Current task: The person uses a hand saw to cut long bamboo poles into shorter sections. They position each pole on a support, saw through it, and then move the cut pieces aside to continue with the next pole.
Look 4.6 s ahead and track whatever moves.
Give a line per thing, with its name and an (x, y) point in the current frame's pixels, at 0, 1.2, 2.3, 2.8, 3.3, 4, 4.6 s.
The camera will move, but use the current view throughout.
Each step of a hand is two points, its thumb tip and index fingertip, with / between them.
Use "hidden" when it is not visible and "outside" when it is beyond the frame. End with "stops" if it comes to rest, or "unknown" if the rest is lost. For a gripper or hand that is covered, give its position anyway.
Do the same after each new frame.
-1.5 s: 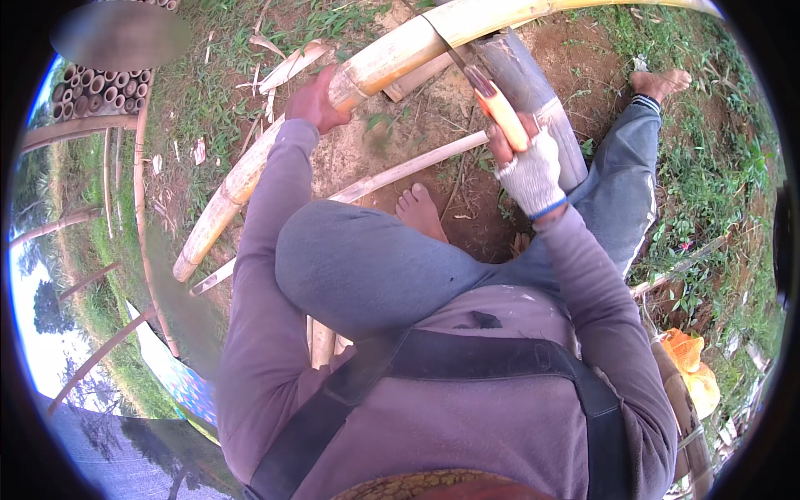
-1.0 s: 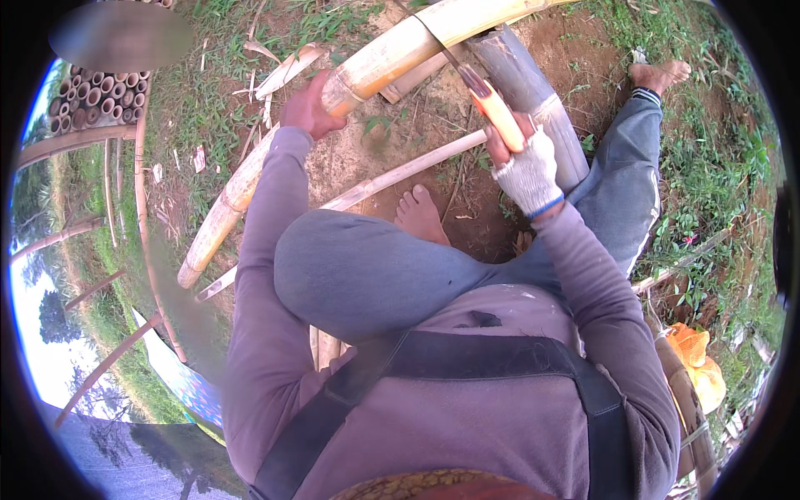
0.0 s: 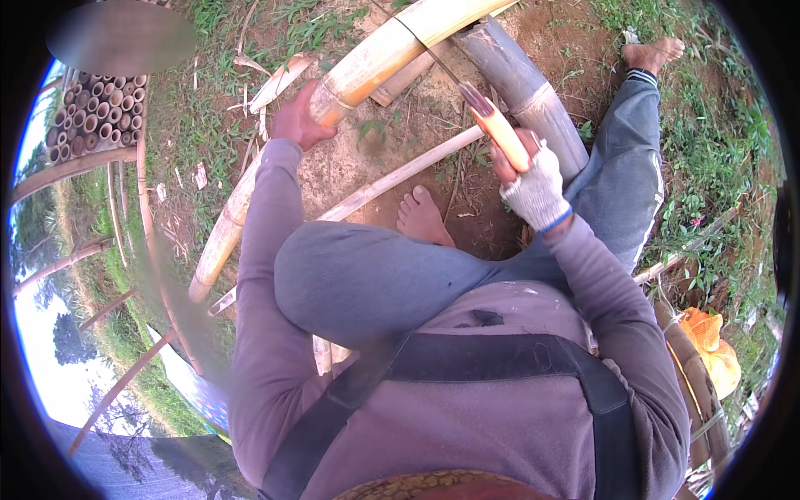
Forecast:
hand saw with orange handle: (476, 101) (518, 149) (491, 126) (511, 123) (460, 98) (396, 82) (354, 55)
short yellow bamboo section: (265, 169) (270, 163) (259, 170) (266, 161) (260, 176) (282, 157) (280, 157)
long pale bamboo pole: (450, 15) (461, 17) (457, 9) outside outside outside outside
left hand: (331, 128)/(315, 79) (334, 130)/(312, 83) (331, 132)/(309, 85) (335, 129)/(317, 81) (339, 127)/(321, 79) (357, 120)/(329, 76) (357, 116)/(333, 71)
right hand: (494, 155)/(496, 152) (525, 207)/(536, 197) (518, 193)/(526, 177) (545, 224)/(555, 194) (512, 172)/(527, 157) (489, 131)/(503, 115) (451, 80)/(463, 76)

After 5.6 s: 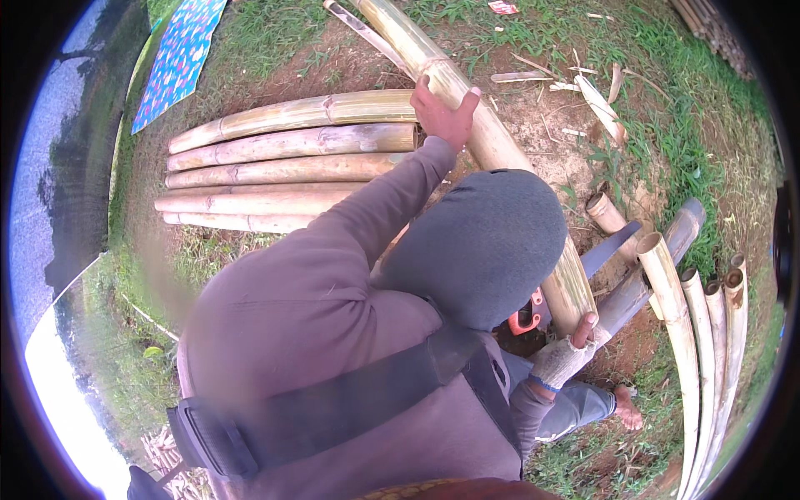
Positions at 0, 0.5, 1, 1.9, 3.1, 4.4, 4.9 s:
short yellow bamboo section: (481, 131) (456, 125) (296, 164) (275, 180) (355, 180) stops
long pale bamboo pole: (680, 331) (680, 331) (680, 331) (680, 331) (680, 331) (635, 242) (611, 216)
left hand: (469, 89)/(422, 76) (452, 95)/(439, 94) (257, 149)/(241, 180) (366, 192)/(365, 145) (587, 183)/(602, 156) (403, 15)/outside (518, 67)/(514, 79)
right hand: (595, 318)/(577, 308) (626, 288)/(613, 285) (593, 288)/(585, 298) (572, 317)/(568, 322) (550, 311)/(550, 313) (682, 310)/(673, 283) (581, 217)/(593, 211)

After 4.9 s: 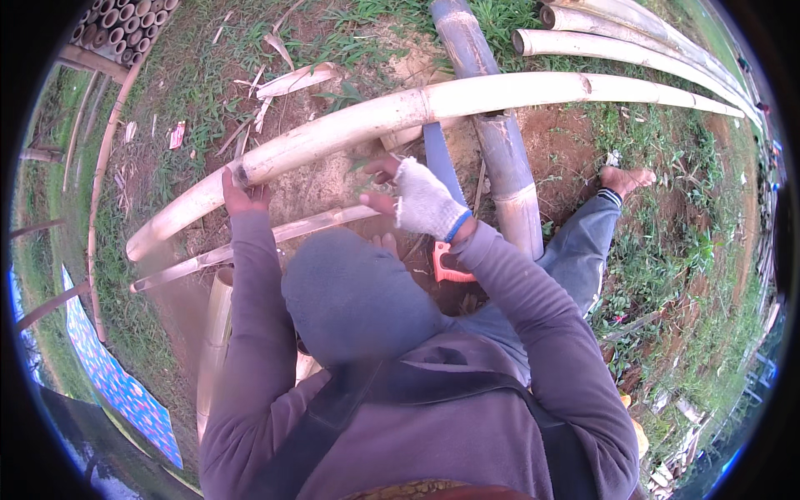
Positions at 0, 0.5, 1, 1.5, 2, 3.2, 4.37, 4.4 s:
hand saw with orange handle: (441, 169) (441, 169) (441, 169) (441, 169) (441, 169) (441, 169) (565, 273) (580, 281)
long pale bamboo pole: (419, 105) (384, 107) (384, 107) (384, 107) (384, 107) (423, 113) (450, 87) (449, 88)
thin bamboo measuring strip: (285, 231) (274, 243) (248, 231) (230, 256) (227, 208) (300, 140) (408, 141) (408, 141)
left hand: (225, 167)/(240, 166) (327, 229)/(321, 209) (259, 231)/(259, 210) (306, 225)/(284, 224) (321, 197)/(294, 195) (395, 138)/(381, 96) (466, 93)/(462, 75) (465, 93)/(461, 75)
right hand: (362, 203)/(369, 174) (445, 275)/(448, 258) (447, 249)/(449, 222) (421, 190)/(398, 164) (439, 177)/(430, 155) (487, 96)/(481, 78) (576, 336)/(583, 318) (588, 341)/(596, 324)

